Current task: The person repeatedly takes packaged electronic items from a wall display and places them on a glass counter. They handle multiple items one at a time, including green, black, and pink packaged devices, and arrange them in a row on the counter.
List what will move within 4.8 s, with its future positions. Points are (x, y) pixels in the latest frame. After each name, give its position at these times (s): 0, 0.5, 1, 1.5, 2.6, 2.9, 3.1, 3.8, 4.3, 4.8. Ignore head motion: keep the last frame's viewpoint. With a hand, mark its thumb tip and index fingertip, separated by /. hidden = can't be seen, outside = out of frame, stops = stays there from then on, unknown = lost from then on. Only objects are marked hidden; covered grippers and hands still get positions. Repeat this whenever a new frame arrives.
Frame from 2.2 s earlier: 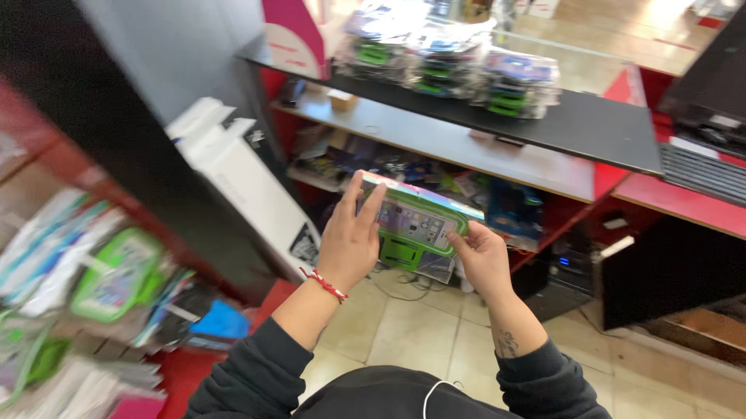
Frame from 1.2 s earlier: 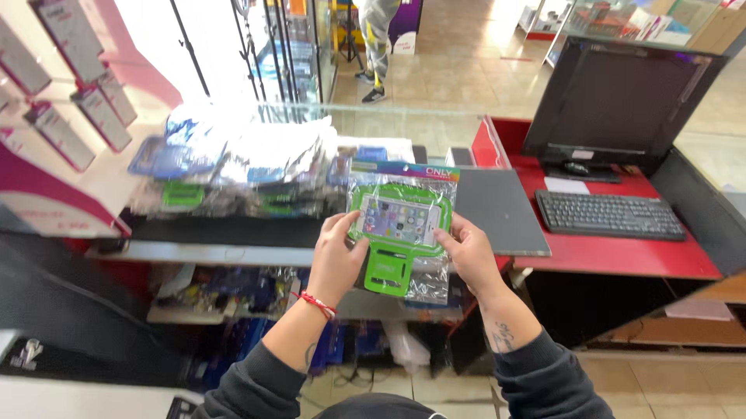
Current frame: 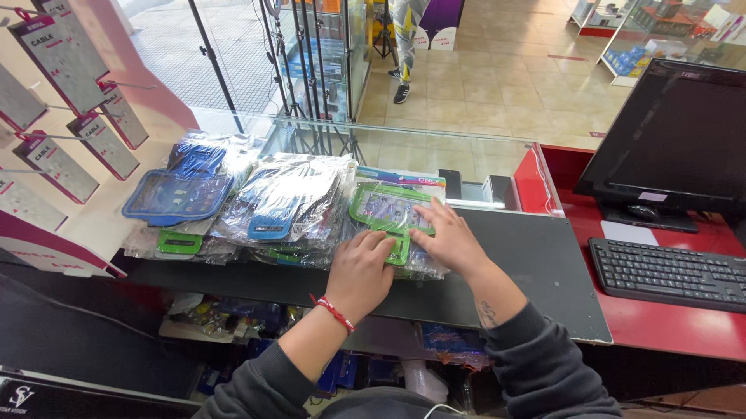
left hand: (387, 265)/(393, 243) (385, 271)/(388, 247) (342, 340)/(351, 325) outside outside outside outside outside outside outside
right hand: (408, 231)/(414, 207) (424, 234)/(421, 218) (377, 338)/(367, 331) outside outside outside outside outside outside outside

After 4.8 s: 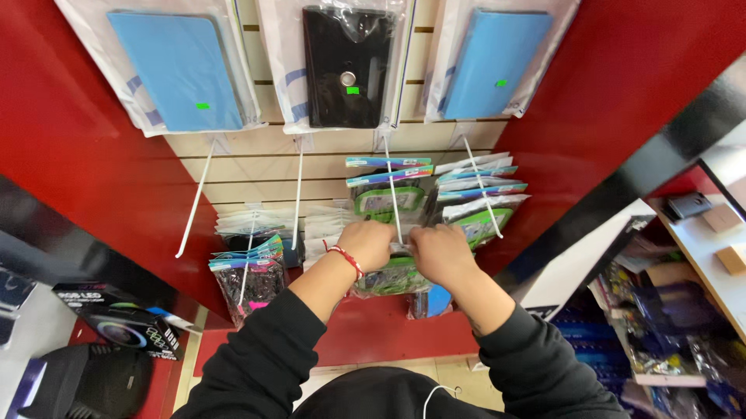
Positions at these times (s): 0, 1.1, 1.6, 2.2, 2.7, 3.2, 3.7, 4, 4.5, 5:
green phone armband in clear bag with white header: (394, 270) (616, 401) outside outside outside outside outside outside outside hidden
left hand: (389, 249)/(389, 245) (616, 361)/(610, 356) outside outside outside outside outside outside outside outside
right hand: (415, 250)/(419, 248) outside/(659, 418) outside outside outside outside outside outside outside outside

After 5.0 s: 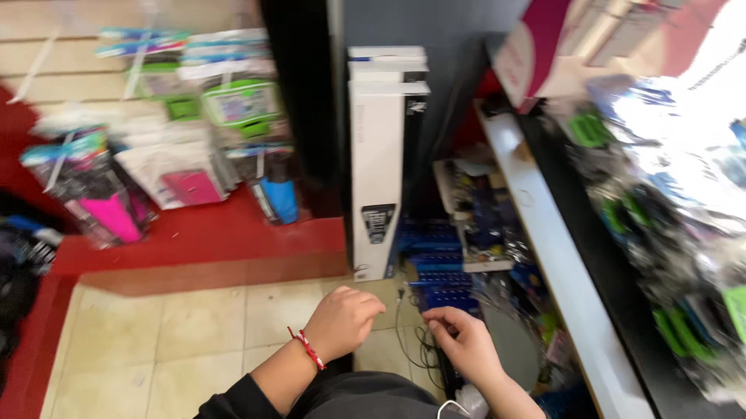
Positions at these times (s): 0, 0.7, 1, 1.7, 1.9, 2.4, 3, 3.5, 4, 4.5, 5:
green phone armband in clear bag with colorful header: (169, 84) (169, 84) (169, 84) (169, 84) (169, 84) (170, 93) (143, 141) (174, 138) (295, 217) (450, 330) (644, 367)
left hand: (367, 315)/(383, 314) (143, 322)/(133, 335) (114, 290)/(103, 310) (92, 126)/(106, 118) (122, 88)/(129, 66) (148, 84)/(160, 82) (125, 111)/(141, 113) (143, 113)/(154, 115) (267, 159)/(280, 161) (454, 261)/(465, 267) (538, 362)/(591, 362)
right hand: (435, 322)/(425, 318) (200, 307)/(198, 304) (153, 278)/(151, 279) (131, 93)/(128, 87) (135, 69)/(138, 45) (162, 82)/(168, 73) (142, 108)/(149, 111) (193, 152)/(205, 116) (320, 252)/(331, 242) (460, 371)/(466, 366) outside

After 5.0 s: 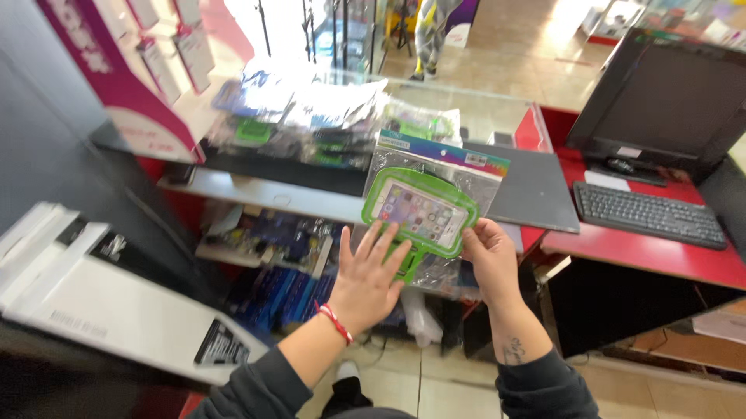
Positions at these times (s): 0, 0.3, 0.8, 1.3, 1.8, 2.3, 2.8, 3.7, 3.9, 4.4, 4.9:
green phone armband in clear bag with colorful header: (422, 214) (440, 143) (421, 135) stops
left hand: (400, 277)/(409, 244) (393, 184)/(411, 156) (393, 147)/(407, 136) (396, 144)/(405, 132) (413, 150)/(409, 130) (411, 145)/(408, 132) (356, 230)/(359, 213) outside outside outside outside
right hand: (463, 228)/(461, 224) (480, 146)/(478, 146) (454, 125)/(458, 120) (444, 124)/(446, 121) (445, 118)/(446, 116) (434, 130)/(431, 120) (383, 240)/(376, 241) (329, 398)/(322, 405) outside outside outside

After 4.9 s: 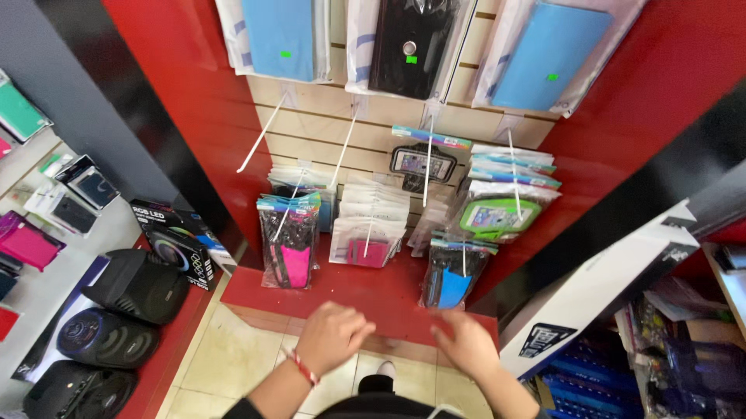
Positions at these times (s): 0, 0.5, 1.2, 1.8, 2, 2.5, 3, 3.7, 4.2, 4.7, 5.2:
black phone armband in clear bag: (423, 162) (420, 160) (421, 176) (409, 228) (408, 228) (405, 228) (422, 244) outside outside outside outside
left hand: (372, 324)/(358, 335) (402, 171)/(410, 146) (406, 161)/(411, 163) (399, 199)/(405, 200) (400, 207)/(405, 207) (401, 195)/(404, 198) (418, 219)/(423, 221) (645, 400)/(645, 402) outside outside outside
right hand: (433, 330)/(432, 316) (432, 172)/(433, 141) (440, 167)/(434, 157) (431, 206)/(429, 200) (432, 214)/(430, 208) (434, 218)/(433, 206) (453, 239)/(455, 232) outside outside outside outside

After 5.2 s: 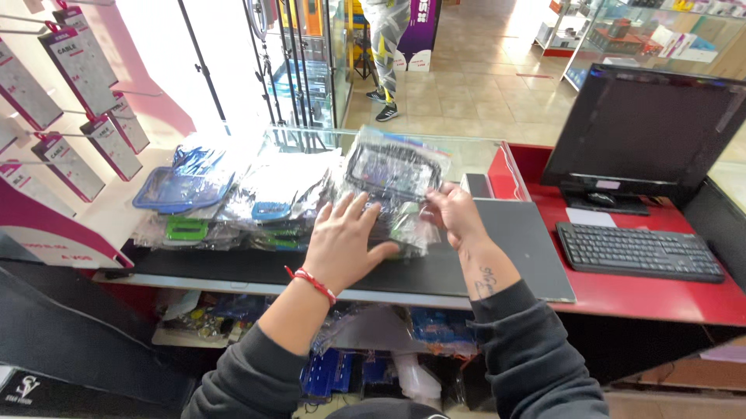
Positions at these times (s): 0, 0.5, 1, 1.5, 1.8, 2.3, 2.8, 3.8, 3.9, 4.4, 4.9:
black phone armband in clear bag: (393, 184) (370, 193) (370, 195) (370, 195) (370, 195) (370, 195) hidden hidden hidden hidden hidden
left hand: (400, 245)/(379, 203) (377, 238)/(365, 220) (379, 221)/(366, 211) (338, 284)/(333, 284) (316, 401)/(313, 395) outside outside outside outside outside outside
right hand: (431, 189)/(434, 192) (405, 191)/(414, 184) (406, 191)/(410, 179) (372, 296)/(362, 299) (360, 376)/(351, 382) outside outside outside outside outside outside

